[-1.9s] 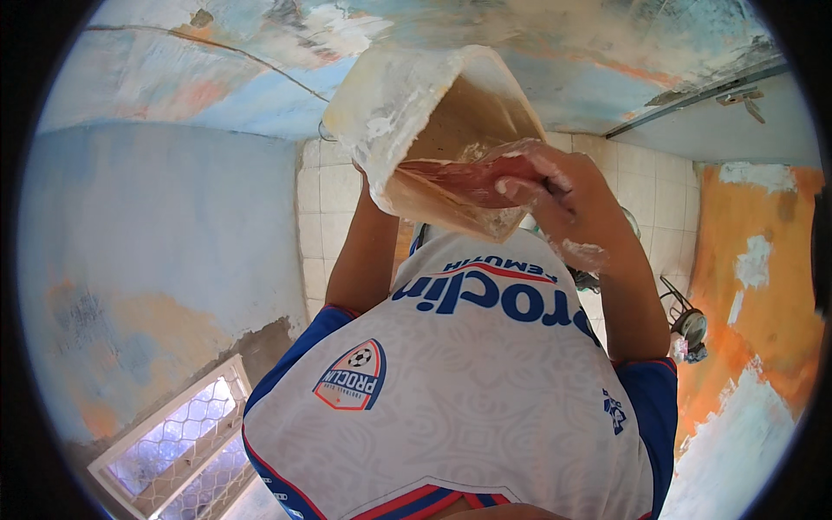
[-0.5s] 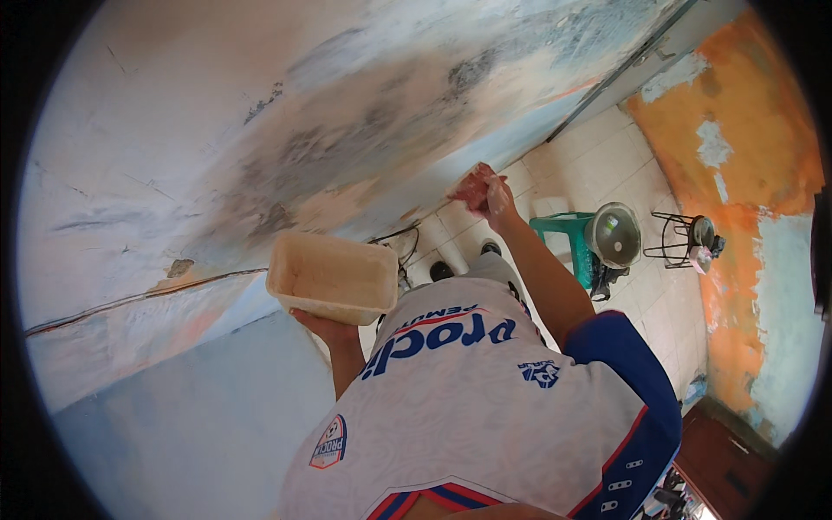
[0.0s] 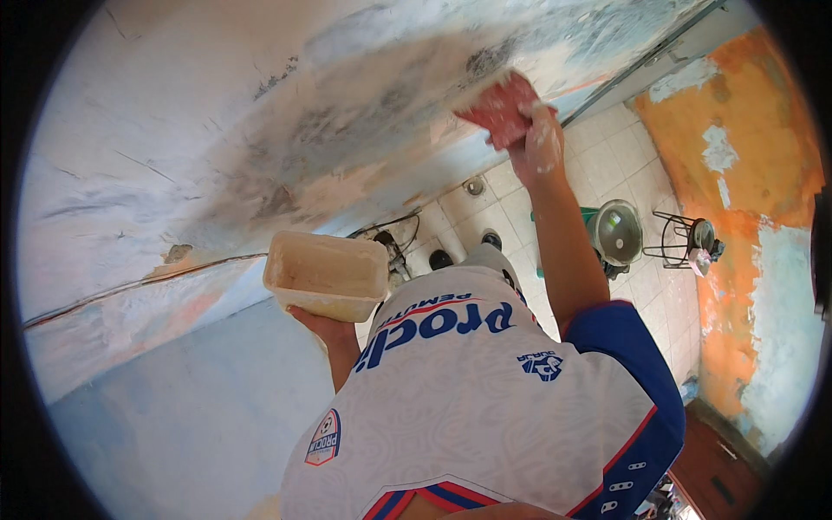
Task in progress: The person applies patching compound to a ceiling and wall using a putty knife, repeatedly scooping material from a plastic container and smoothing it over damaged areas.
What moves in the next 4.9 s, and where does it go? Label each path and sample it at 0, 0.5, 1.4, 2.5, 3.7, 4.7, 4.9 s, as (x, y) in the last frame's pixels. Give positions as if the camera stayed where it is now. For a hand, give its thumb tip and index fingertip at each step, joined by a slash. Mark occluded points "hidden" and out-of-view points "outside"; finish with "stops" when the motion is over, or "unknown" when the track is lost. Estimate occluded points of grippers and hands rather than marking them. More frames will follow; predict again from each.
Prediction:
red putty knife: (501, 108) (492, 83) (465, 112) (502, 77) (541, 67) (465, 97) (496, 57)
right hand: (526, 103)/(509, 104) (522, 74)/(497, 78) (484, 95)/(464, 110) (519, 62)/(499, 67) (578, 58)/(544, 40) (487, 72)/(461, 93) (546, 60)/(525, 49)

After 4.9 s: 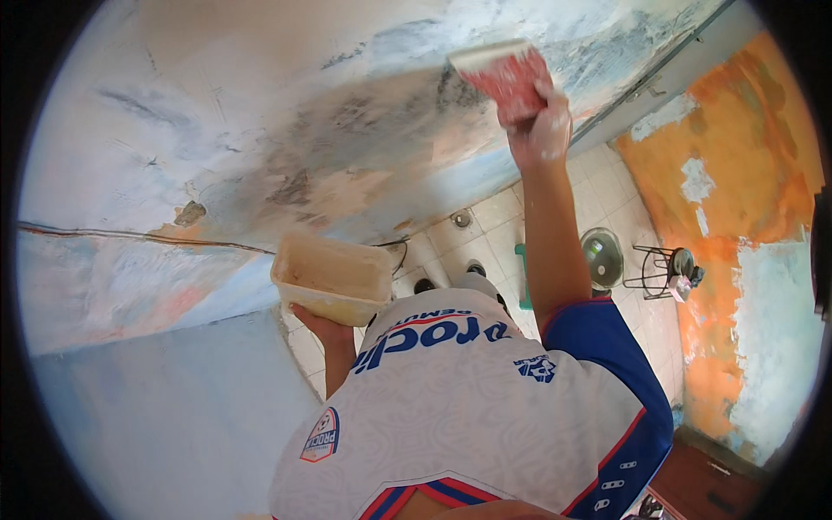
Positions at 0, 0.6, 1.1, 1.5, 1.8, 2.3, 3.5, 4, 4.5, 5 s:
red putty knife: (504, 78) (524, 49) (483, 83) (496, 142) (512, 134) (480, 99) (480, 113) (458, 178) (468, 83) (477, 169)
right hand: (543, 83)/(528, 73) (565, 59)/(543, 52) (470, 117)/(479, 96) (485, 165)/(497, 151) (520, 138)/(518, 126) (497, 92)/(486, 88) (490, 96)/(486, 102) (470, 168)/(463, 171) (491, 103)/(480, 100) (489, 176)/(489, 173)

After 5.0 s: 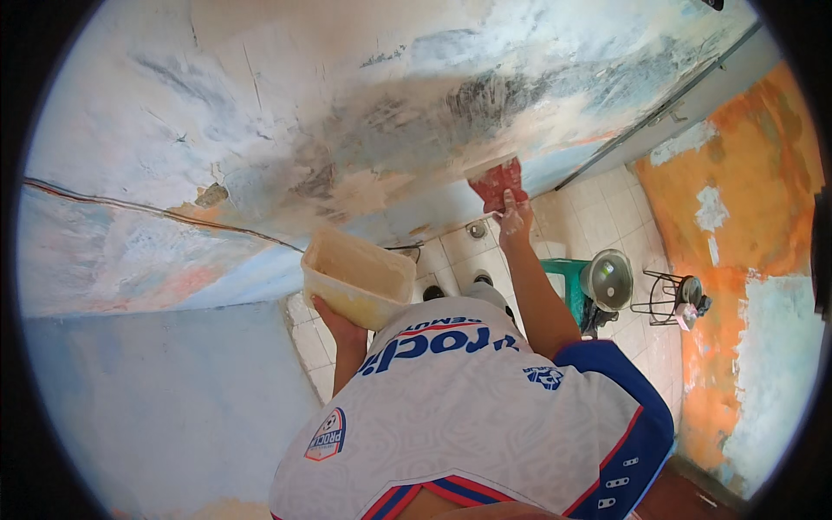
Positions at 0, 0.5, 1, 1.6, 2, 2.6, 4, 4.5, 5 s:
translucent plastic tub: (358, 278) (362, 271) (363, 273) (362, 274) (362, 276) (363, 285) (415, 328) (428, 323) (386, 325)
red putty knife: (495, 181) (490, 166) (563, 72) (487, 161) (485, 108) (505, 83) (503, 156) (549, 235) (394, 343)
left hand: (311, 297)/(327, 268) (316, 289)/(332, 261) (317, 289)/(335, 264) (316, 291)/(333, 264) (317, 293)/(333, 265) (318, 302)/(335, 278) (373, 354)/(380, 326) (377, 361)/(384, 318) (321, 353)/(334, 307)
right hand: (507, 188)/(507, 186) (502, 173)/(498, 171) (596, 70)/(579, 62) (504, 158)/(499, 159) (504, 122)/(496, 119) (542, 91)/(526, 89) (517, 147)/(505, 150) (568, 253)/(559, 240) (442, 351)/(421, 339)

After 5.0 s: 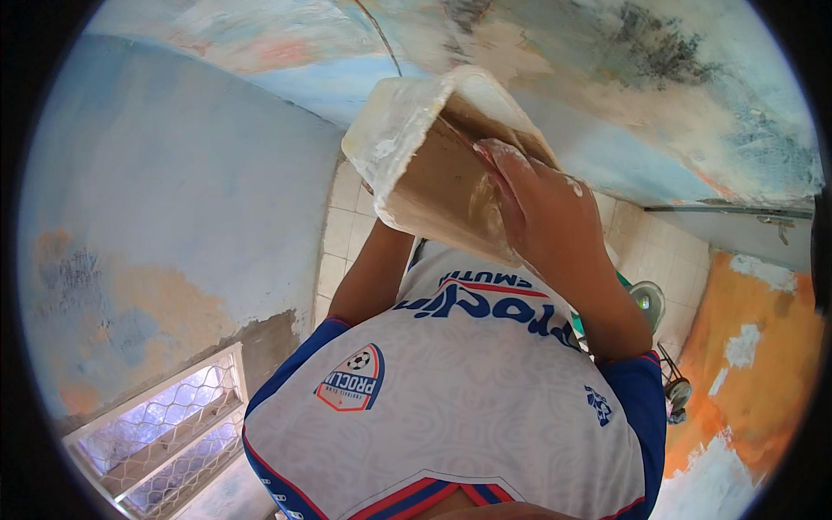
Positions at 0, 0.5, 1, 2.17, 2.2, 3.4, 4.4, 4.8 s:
translucent plastic tub: (449, 162) (415, 132) (407, 128) (453, 151) (450, 150) (391, 109) (377, 105) (372, 103)
red putty knife: (465, 140) (407, 132) (394, 143) (565, 134) (564, 135) (571, 103) (605, 94) (644, 32)
left hand: (370, 146)/(413, 115) (338, 124)/(381, 94) (338, 119)/(386, 91) (384, 148)/(415, 119) (383, 147)/(415, 120) (341, 90)/(375, 85) unknown
right hand: (505, 185)/(496, 154) (438, 156)/(415, 127) (421, 163)/(408, 142) (588, 154)/(588, 133) (588, 152)/(587, 132) (595, 99)/(584, 100) (627, 101)/(613, 87) (672, 50)/(653, 32)

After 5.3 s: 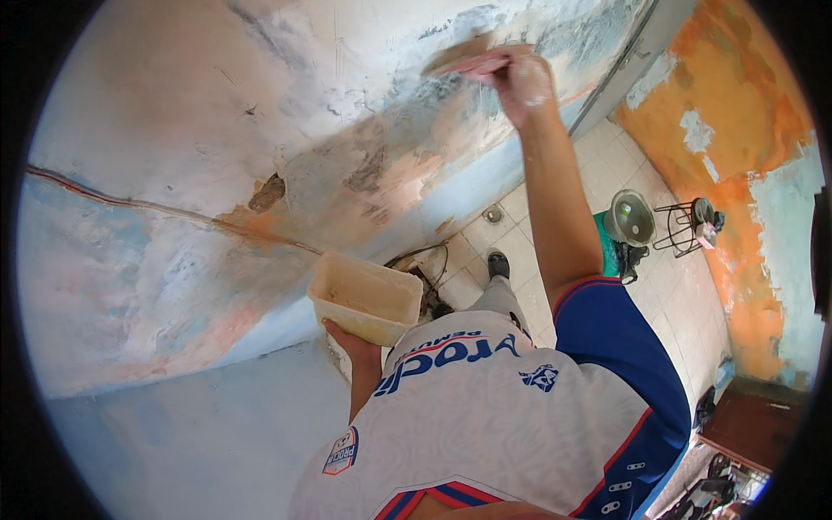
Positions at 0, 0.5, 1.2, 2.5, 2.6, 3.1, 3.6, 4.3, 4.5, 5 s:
red putty knife: (478, 64) (485, 68) (521, 46) (549, 18) (553, 48) (530, 9) (457, 157) (473, 128) (448, 158) (462, 183)
right hand: (504, 50)/(480, 51) (511, 53)/(492, 63) (549, 40)/(528, 41) (581, 22)/(560, 17) (588, 49)/(563, 38) (571, 7)/(542, 8) (477, 141)/(467, 152) (494, 121)/(473, 128) (465, 138)/(455, 152) (477, 159)/(462, 177)

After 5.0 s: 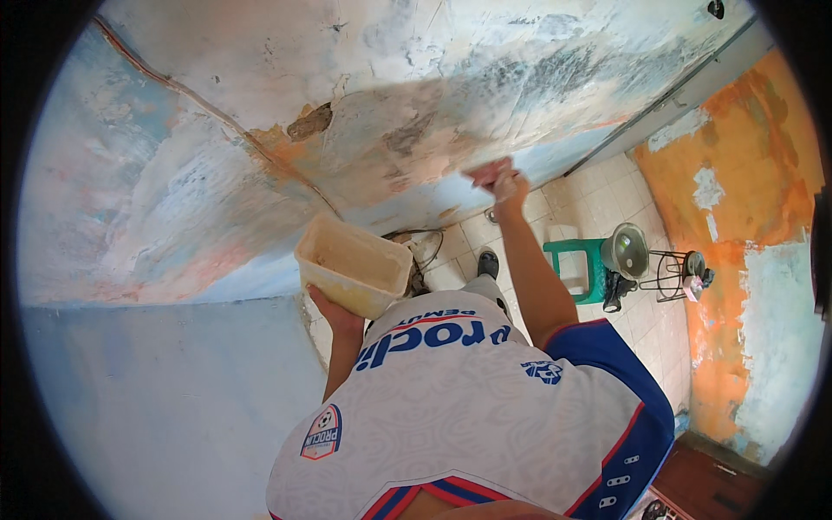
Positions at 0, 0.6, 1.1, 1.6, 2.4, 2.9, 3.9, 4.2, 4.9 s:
translucent plastic tub: (356, 266) (354, 271) (370, 269) (399, 273) (452, 284) (428, 243) (412, 242) (426, 225) (554, 148)
red putty knife: (487, 173) (513, 143) (544, 80) (514, 117) (541, 82) (521, 169) (554, 99) (644, 84) (652, 128)
right hand: (508, 154)/(489, 167) (531, 138)/(512, 144) (575, 99)/(558, 91) (534, 97)/(522, 103) (558, 71)/(546, 70) (534, 148)/(518, 165) (575, 87)/(562, 93) (660, 102)/(652, 98) (673, 135)/(667, 129)

